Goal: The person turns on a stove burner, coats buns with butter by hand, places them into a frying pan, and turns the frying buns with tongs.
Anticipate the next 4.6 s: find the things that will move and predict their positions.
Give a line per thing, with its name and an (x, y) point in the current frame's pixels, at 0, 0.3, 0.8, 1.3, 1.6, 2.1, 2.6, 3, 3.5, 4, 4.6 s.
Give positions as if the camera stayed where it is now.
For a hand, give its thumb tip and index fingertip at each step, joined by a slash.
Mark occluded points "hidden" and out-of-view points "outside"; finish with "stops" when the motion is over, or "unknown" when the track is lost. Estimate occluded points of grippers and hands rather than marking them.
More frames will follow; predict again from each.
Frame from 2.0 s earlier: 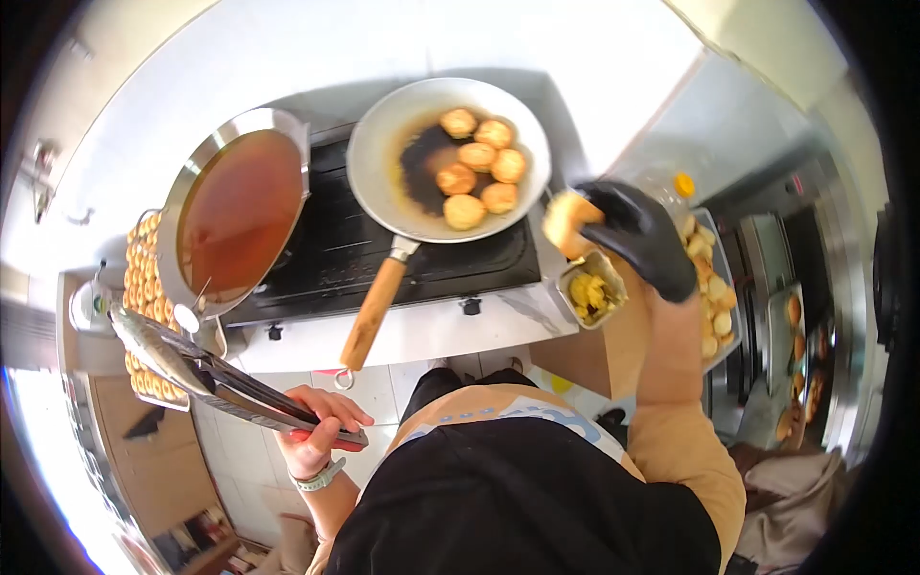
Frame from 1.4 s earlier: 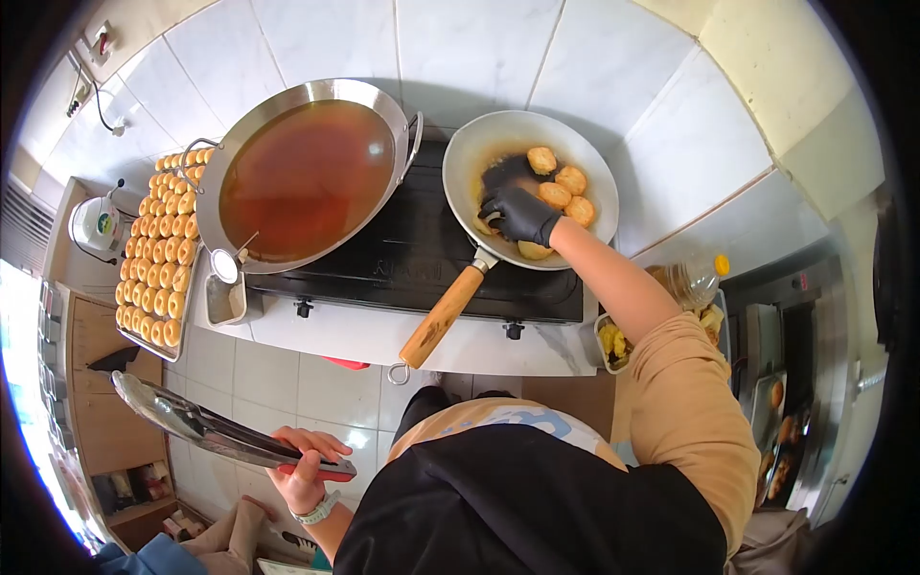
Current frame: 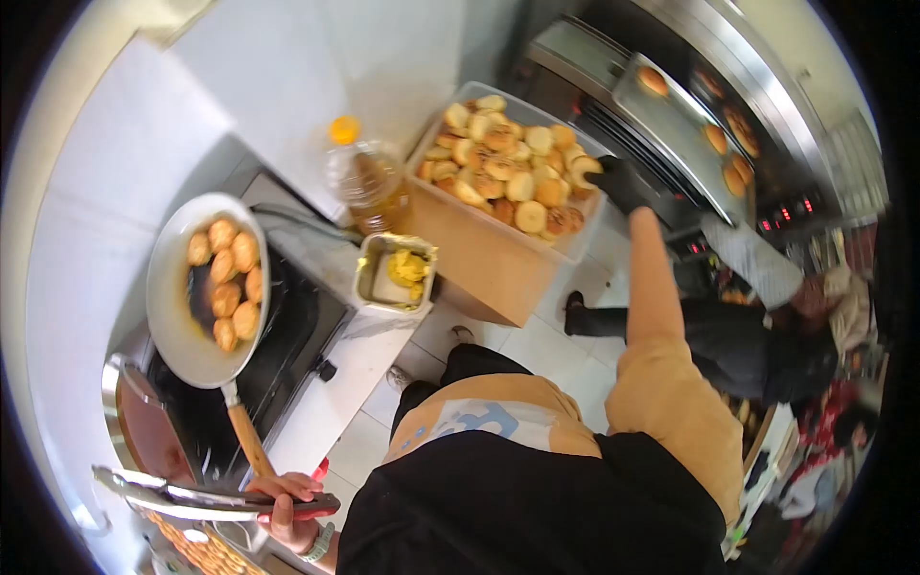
metal tongs with red grips: (213, 499) (211, 543) outside outside (222, 565) (227, 513) (220, 524) outside outside outside (202, 538)
small round golden bun: (584, 172) (324, 291) (197, 342) (203, 307) (211, 309) stops
small round golden bun: hidden hidden hidden hidden hidden hidden (487, 192) (169, 319) (182, 288) (181, 283) (199, 275)
left hand: (282, 497)/(281, 492) (271, 534)/(270, 533) outside (267, 574)/(273, 573) (261, 553)/(259, 548) (282, 502)/(279, 499) (280, 514)/(281, 512) (271, 562)/(273, 561) outside (269, 571)/(273, 571) (243, 528)/(250, 523)
right hand: (586, 178)/(593, 166) (325, 284)/(318, 262) (203, 338)/(206, 344) (203, 307)/(204, 308) (203, 312)/(186, 319) (557, 172)/(566, 176) (514, 191)/(498, 175) (168, 323)/(163, 302) (185, 290)/(185, 287) (182, 285)/(187, 283) (232, 416)/(221, 403)

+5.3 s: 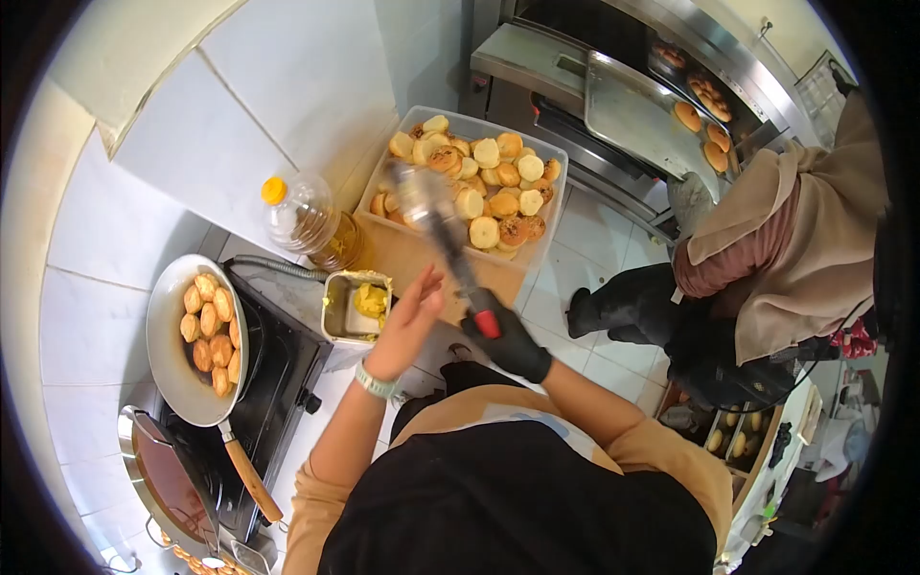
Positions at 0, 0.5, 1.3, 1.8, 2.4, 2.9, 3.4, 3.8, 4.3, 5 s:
metal tongs with red grips: (448, 244) (575, 233) (421, 273) (418, 243) (323, 321) (306, 349) (286, 349) (284, 348) (285, 362) (287, 340)
small round golden bun: hidden hidden (313, 284) (256, 337) (241, 353) (228, 356) (237, 351) (227, 357) (205, 365) (163, 399)
left hand: (444, 304)/(430, 272) (479, 214)/(474, 192) (291, 288)/(312, 269) (236, 341)/(255, 317) (224, 365)/(238, 339) (219, 375)/(224, 344) (228, 372)/(233, 348) (221, 377)/(224, 360) (208, 388)/(207, 374) (172, 423)/(170, 412)
right hand: (461, 325)/(462, 293) (611, 290)/(585, 299) (491, 304)/(479, 266) (486, 318)/(487, 238) (395, 349)/(366, 305) (370, 385)/(345, 323) (359, 368)/(320, 326) (363, 364)/(323, 327) (338, 392)/(301, 328) (361, 394)/(341, 328)

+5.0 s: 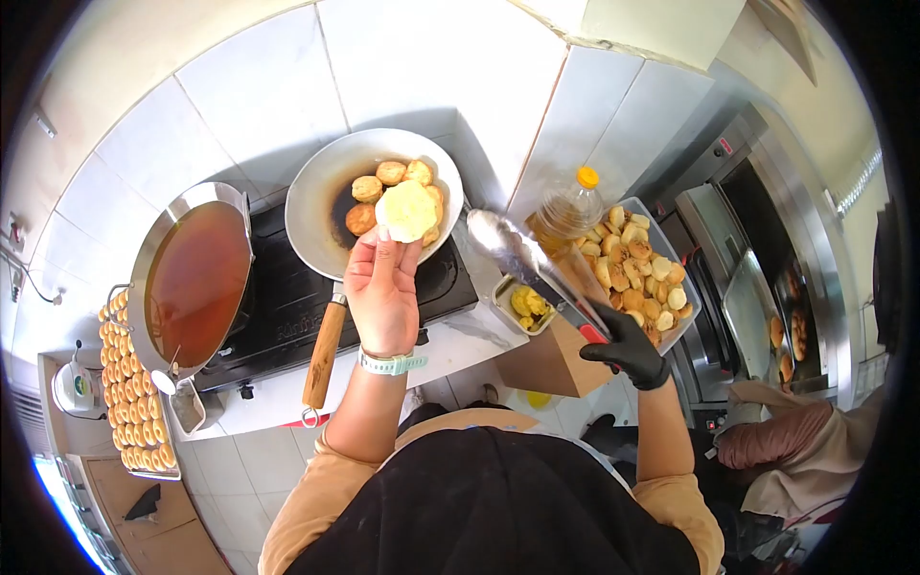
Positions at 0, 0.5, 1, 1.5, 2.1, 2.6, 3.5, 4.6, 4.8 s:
metal tongs with red grips: (539, 276) (539, 250) (513, 278) (539, 278) (600, 265) (659, 282) (657, 285) (713, 349) (714, 353)
small round golden bun: (407, 210) (423, 222) (428, 210) (408, 202) (304, 172) (340, 195) (345, 179) stops
left hand: (387, 236)/(393, 226) (398, 245)/(407, 233) (403, 244)/(408, 233) (387, 236)/(395, 223) (290, 180)/(286, 178) (330, 200)/(336, 200) (340, 177)/(350, 165) (644, 309)/(648, 301) (642, 305)/(642, 300)
right hand: (582, 354)/(582, 301) (565, 341)/(586, 273) (559, 354)/(556, 297) (597, 356)/(568, 306) (634, 360)/(616, 324) (666, 383)/(657, 355) (664, 384)/(661, 341) (698, 402)/(710, 387) (702, 404)/(713, 390)

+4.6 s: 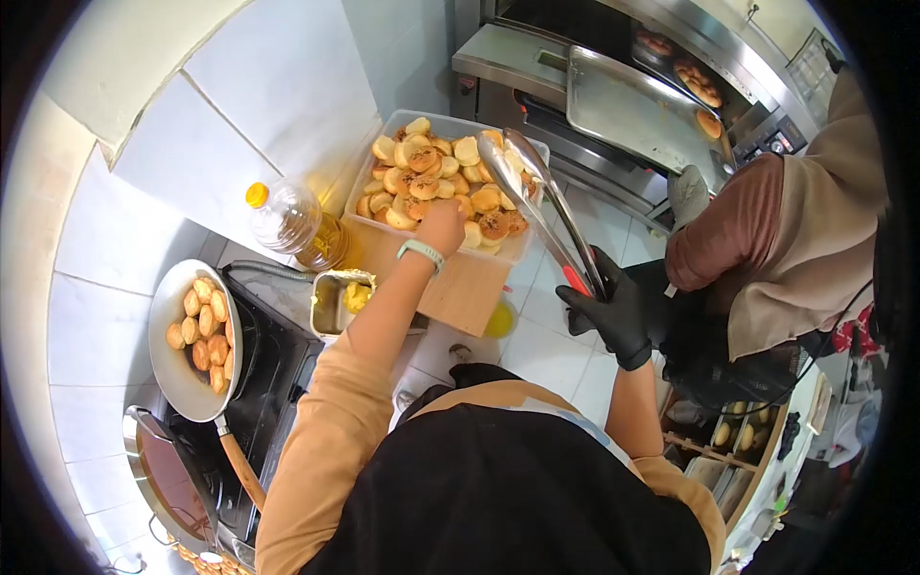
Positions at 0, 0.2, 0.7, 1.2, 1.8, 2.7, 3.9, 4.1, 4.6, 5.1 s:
metal tongs with red grips: (543, 213) (552, 214) (518, 206) (373, 234) (387, 246) (385, 282) (469, 275) (467, 277) (480, 273) (443, 268)
small metal butter container: (342, 302) (342, 302) (342, 302) (342, 302) (342, 302) (342, 302) (342, 302) (342, 302) (366, 298) (351, 314)
small round golden bun: hidden hidden (420, 226) (168, 373) (193, 375) (164, 382) (322, 280) (338, 276) (372, 269) (340, 303)
left hand: (459, 217)/(460, 204) (463, 210)/(460, 204) (409, 235)/(415, 242) (167, 382)/(168, 381) (197, 383)/(194, 384) (159, 399)/(160, 394) (337, 293)/(330, 290) (354, 291)/(348, 285) (365, 281)/(361, 273) (340, 321)/(336, 314)
right hand: (564, 293)/(582, 252) (575, 290)/(591, 251) (544, 292)/(564, 239) (425, 315)/(434, 255) (432, 328)/(444, 267) (433, 329)/(433, 263) (493, 337)/(525, 284) (492, 335)/(525, 286) (502, 332)/(531, 289) (408, 332)/(426, 319)

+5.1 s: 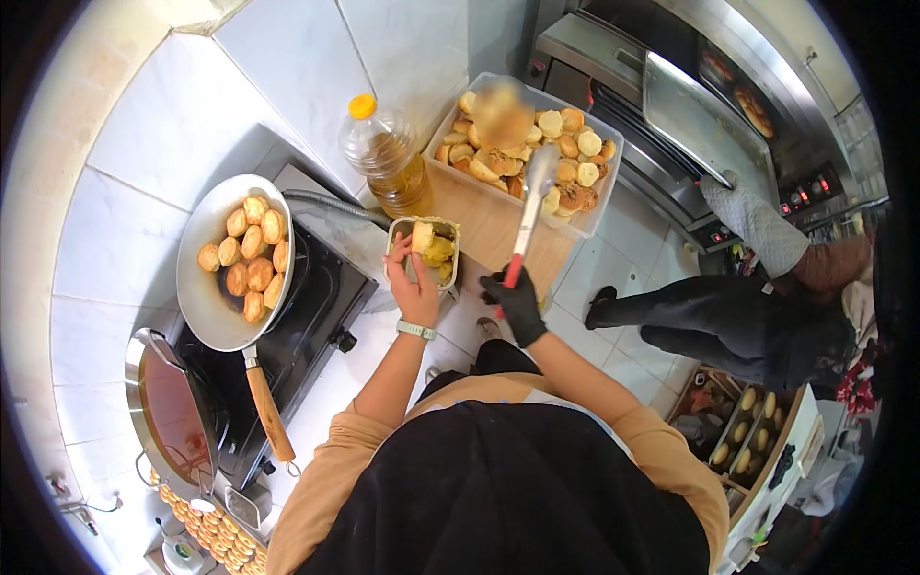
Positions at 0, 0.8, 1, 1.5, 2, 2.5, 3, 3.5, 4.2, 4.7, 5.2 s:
metal tongs with red grips: (528, 223) (490, 212) (485, 212) (483, 214) (483, 209) (459, 195) (414, 264) (402, 269) (379, 264) (362, 295) (481, 221)
small metal butter container: (425, 253) (424, 272) (425, 273) (423, 273) (414, 269) (417, 260) stops
small round golden bun: (421, 237) (410, 229) (430, 226) (398, 224) (441, 243) (366, 256) (330, 267) (331, 269) (311, 273) (265, 296) (209, 284)
left hand: (418, 256)/(414, 248) (398, 228)/(393, 226) (419, 225)/(413, 220) (390, 236)/(385, 227) (440, 261)/(437, 253) (345, 270)/(360, 253) (319, 287)/(325, 264) (322, 290)/(328, 265) (299, 291)/(311, 271) (253, 322)/(262, 296) (218, 289)/(212, 272)
right hand: (483, 280)/(500, 271) (456, 284)/(471, 266) (454, 286)/(471, 268) (453, 283)/(470, 267) (450, 282)/(467, 264) (461, 266)/(490, 241) (454, 327)/(482, 264) (446, 339)/(470, 270) (453, 318)/(449, 250) (442, 343)/(430, 275) (491, 294)/(531, 226)

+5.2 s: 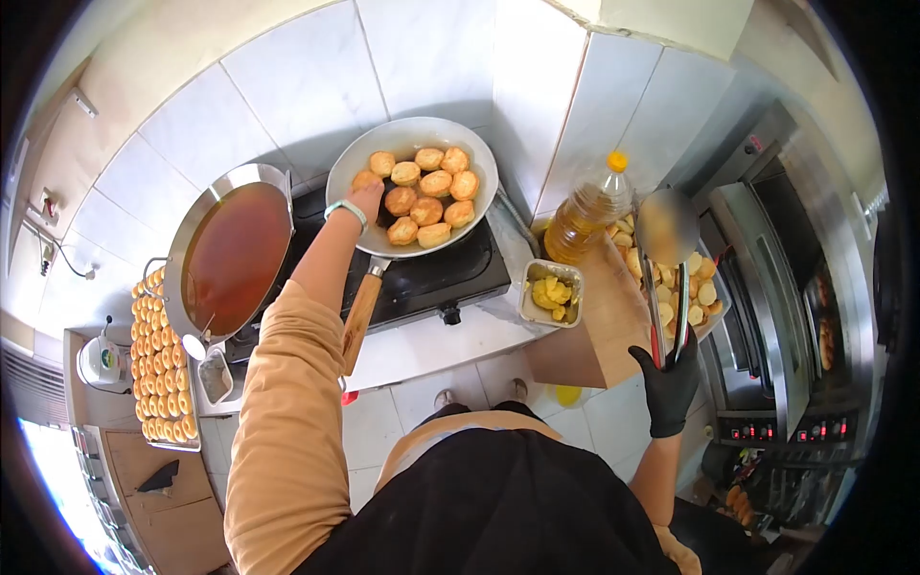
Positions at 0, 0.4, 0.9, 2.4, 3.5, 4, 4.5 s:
metal tongs with red grips: (663, 295) (684, 301) (713, 296) (686, 317) (602, 319) (594, 333) (578, 340)
small round golden bun: hidden hidden hidden (599, 244) (522, 307) stops
left hand: (371, 193)/(378, 176) (374, 196)/(381, 189) (432, 189)/(429, 187) (587, 247)/(592, 237) (506, 311)/(517, 307) stops
right hand: (636, 347)/(688, 318) (650, 359)/(697, 338) (677, 370)/(698, 346) (689, 381)/(706, 350) (603, 362)/(639, 321) (601, 376)/(618, 342) (580, 370)/(590, 354)

